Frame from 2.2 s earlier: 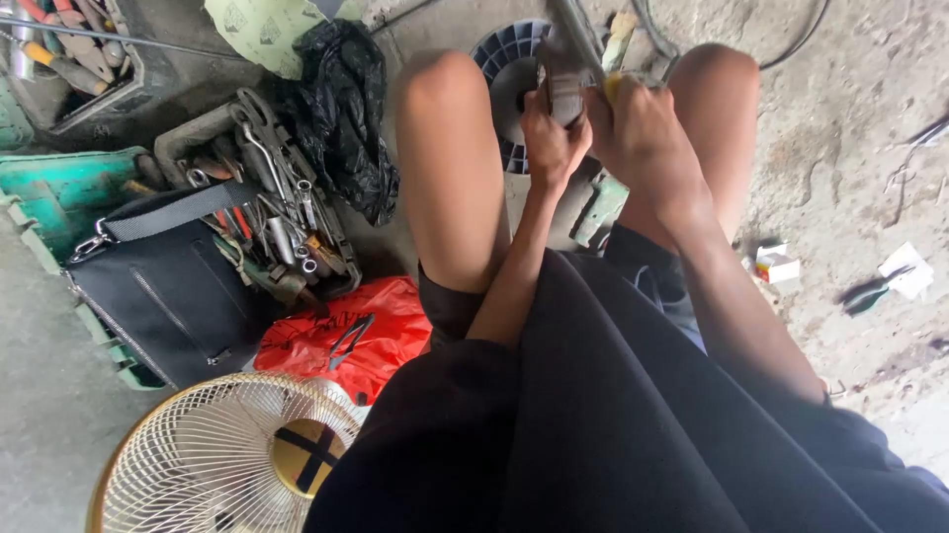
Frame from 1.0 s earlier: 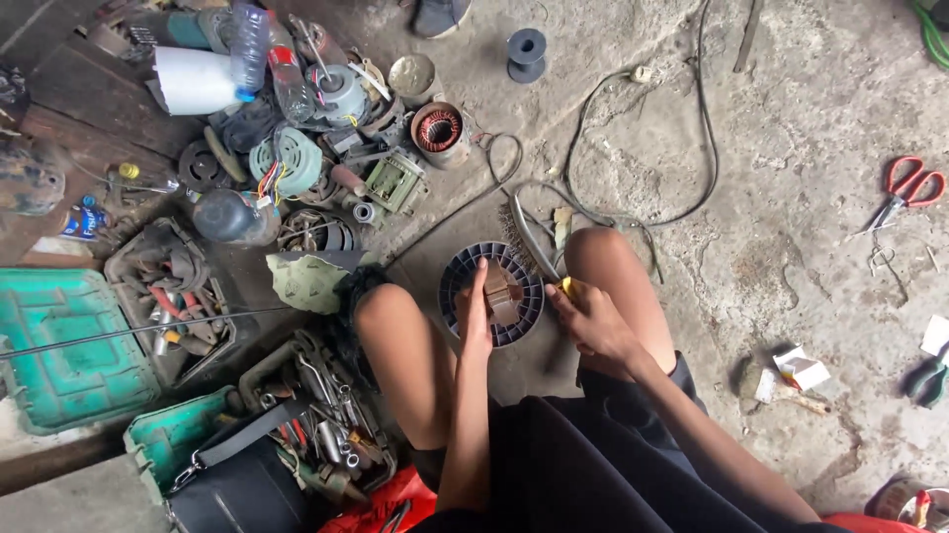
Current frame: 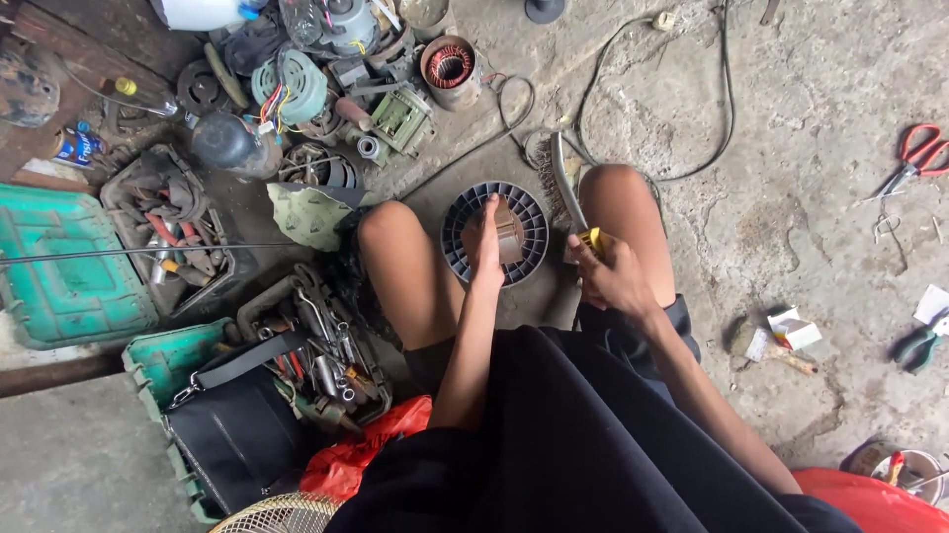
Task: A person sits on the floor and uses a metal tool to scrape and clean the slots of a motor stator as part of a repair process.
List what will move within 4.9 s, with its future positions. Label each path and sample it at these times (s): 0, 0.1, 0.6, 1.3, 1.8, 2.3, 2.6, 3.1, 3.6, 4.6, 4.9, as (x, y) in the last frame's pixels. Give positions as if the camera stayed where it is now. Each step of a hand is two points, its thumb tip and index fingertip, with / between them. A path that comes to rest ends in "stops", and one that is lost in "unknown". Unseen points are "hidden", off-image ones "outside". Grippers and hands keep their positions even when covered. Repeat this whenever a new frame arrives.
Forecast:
metal motor stator core: (503, 234) (504, 234) (507, 231) (497, 223) (490, 221) (478, 228) (481, 231) (504, 221) (494, 216) (501, 214) (495, 220)
wire brush with yellow handle: (577, 216) (584, 216) (572, 218) (578, 211) (573, 215) (573, 217) (572, 216) (567, 220) (589, 212) (576, 211) (550, 227)
left hand: (499, 194)/(500, 204) (498, 198)/(501, 207) (515, 210)/(515, 217) (497, 219)/(503, 227) (473, 216)/(497, 225) (484, 229)/(487, 234) (476, 231)/(488, 237) (502, 221)/(507, 237) (495, 220)/(493, 225) (521, 224)/(506, 217) (524, 231)/(514, 219)

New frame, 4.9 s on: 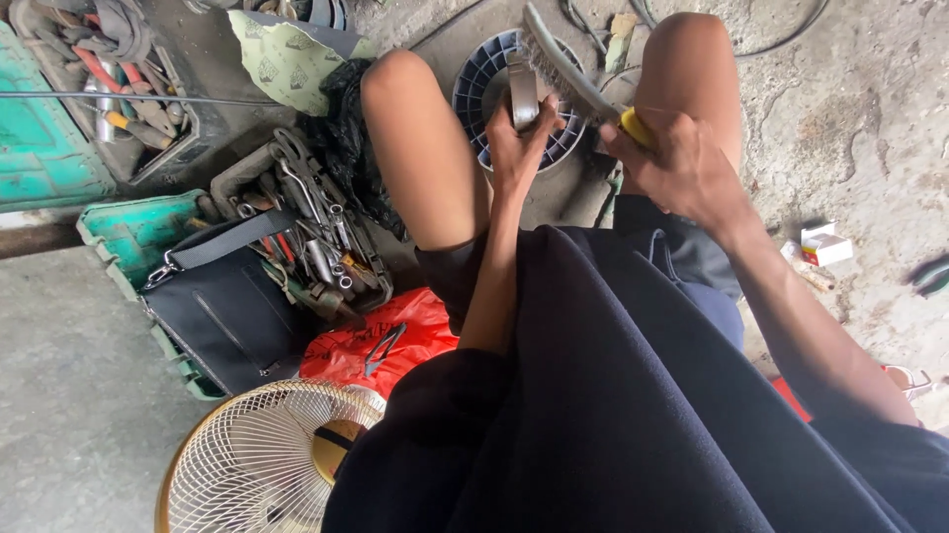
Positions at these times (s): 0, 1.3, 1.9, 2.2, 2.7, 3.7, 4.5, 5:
metal motor stator core: (520, 89) (533, 117) (518, 109) (507, 114) (496, 102) (538, 79) (516, 80) (522, 91)
wire brush with yellow handle: (596, 98) (570, 109) (531, 74) (528, 89) (519, 63) (594, 23) (561, 62) (583, 102)
left hand: (556, 105)/(544, 89) (557, 124)/(541, 115) (541, 121)/(530, 107) (529, 110)/(529, 125) (514, 110)/(513, 124) (545, 98)/(537, 92) (537, 111)/(524, 96) (553, 120)/(539, 102)
right hand: (609, 135)/(633, 158) (591, 139)/(636, 165) (565, 98)/(580, 107) (551, 106)/(565, 119) (540, 86)/(557, 107) (555, 66)/(561, 63) (541, 97)/(565, 116) (567, 136)/(597, 163)

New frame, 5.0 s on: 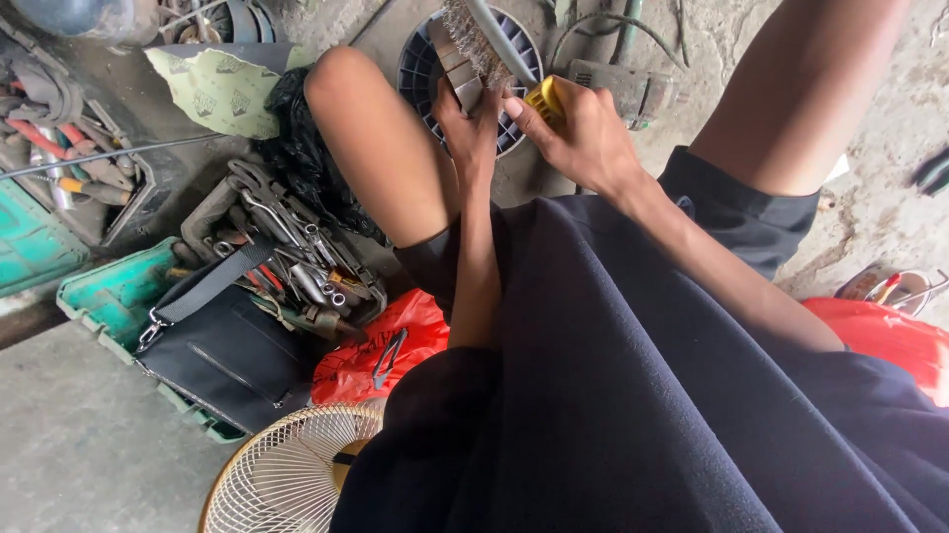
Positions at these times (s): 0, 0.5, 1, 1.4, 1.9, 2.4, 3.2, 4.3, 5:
metal motor stator core: (457, 65) (450, 72) (432, 70) (436, 71) (435, 66) (439, 71) (440, 65) (458, 80) (480, 81)
wire brush with yellow handle: (516, 65) (487, 76) (476, 58) (480, 76) (467, 43) (470, 37) (618, 73) hidden (492, 121)
left hand: (497, 88)/(477, 73) (481, 68)/(466, 55) (469, 86)/(451, 63) (470, 88)/(444, 71) (464, 79)/(446, 63) (476, 80)/(456, 66) (470, 80)/(462, 73) (484, 82)/(474, 74) (510, 91)/(470, 73)
right hand: (507, 106)/(547, 127) (504, 126)/(533, 120) (505, 122)/(522, 103) (526, 143)/(537, 124) (484, 91)/(521, 85) (482, 79)/(506, 82) (619, 101)/(619, 119) unknown

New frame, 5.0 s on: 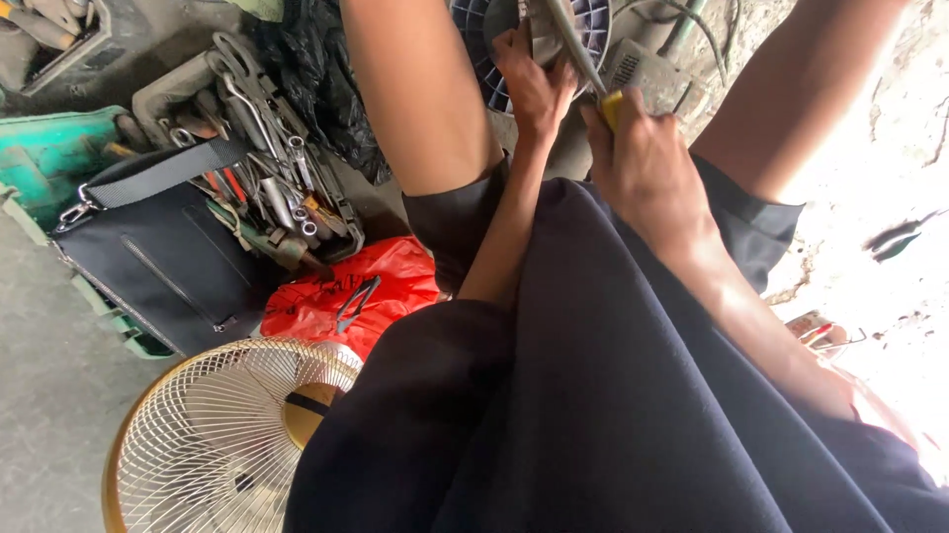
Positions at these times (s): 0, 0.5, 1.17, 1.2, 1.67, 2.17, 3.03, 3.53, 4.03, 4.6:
metal motor stator core: (543, 30) (542, 38) (532, 28) (525, 28) (509, 27) (501, 10) (526, 28) (527, 19) (531, 17) (530, 35)
wire brush with yellow handle: (587, 68) (580, 80) (565, 10) (561, 8) (550, 1) outside outside outside (578, 1) (584, 11)
left hand: (571, 50)/(535, 18) (575, 45)/(533, 16) (553, 19)/(553, 42) (551, 21)/(546, 35) (553, 36)/(526, 13) (542, 32)/(519, 10) (557, 28)/(534, 28) (557, 38)/(538, 27) stops
right hand: (591, 102)/(610, 119) (581, 115)/(604, 134) (562, 27)/(566, 11) (562, 26)/(568, 15) (540, 31)/(566, 34) (528, 40)/(568, 25) unknown

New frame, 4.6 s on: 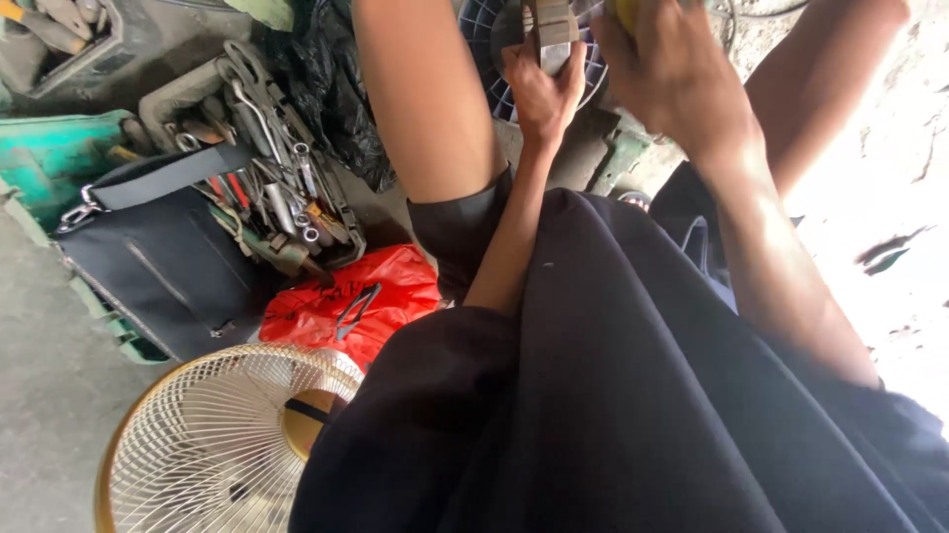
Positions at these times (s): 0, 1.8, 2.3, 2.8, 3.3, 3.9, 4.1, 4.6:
metal motor stator core: (552, 33) (547, 6) outside outside outside (548, 11) (523, 9) (515, 20)
wire brush with yellow handle: (624, 12) hidden (688, 47) (675, 32) (691, 28) (694, 32) (687, 32) (674, 37)
left hand: (583, 39)/(564, 22) (574, 37)/(551, 25) (597, 3)/outside outside outside outside outside (490, 10)/outside

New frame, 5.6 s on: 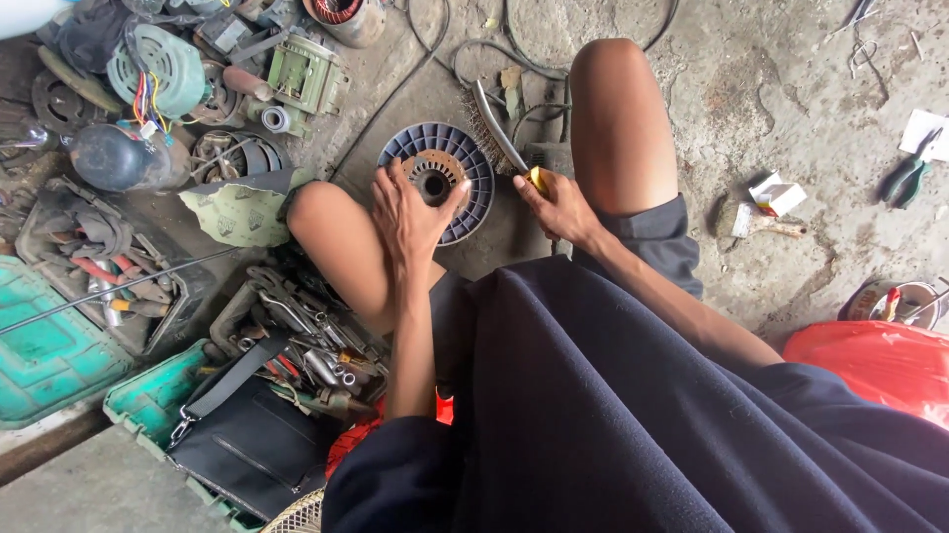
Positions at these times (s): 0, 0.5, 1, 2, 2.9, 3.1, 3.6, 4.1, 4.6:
metal motor stator core: (433, 182) (435, 193) (426, 202) (435, 204) stops
wire brush with yellow handle: (513, 157) (505, 162) (489, 211) (472, 188) (474, 200) (442, 168) (471, 191) (491, 202) (483, 200)
left hand: (466, 183)/(399, 161) (457, 187)/(408, 166) (405, 185)/(407, 187) (405, 187)/(408, 187) (397, 186)/(409, 195) (404, 188)/(408, 190) stops
right hand: (519, 180)/(531, 205) (510, 185)/(531, 208) (512, 240)/(533, 242) (489, 214)/(509, 216) (490, 228)/(516, 229) (457, 187)/(480, 199) (489, 211)/(510, 215) (503, 223)/(524, 226) (497, 219)/(514, 221)

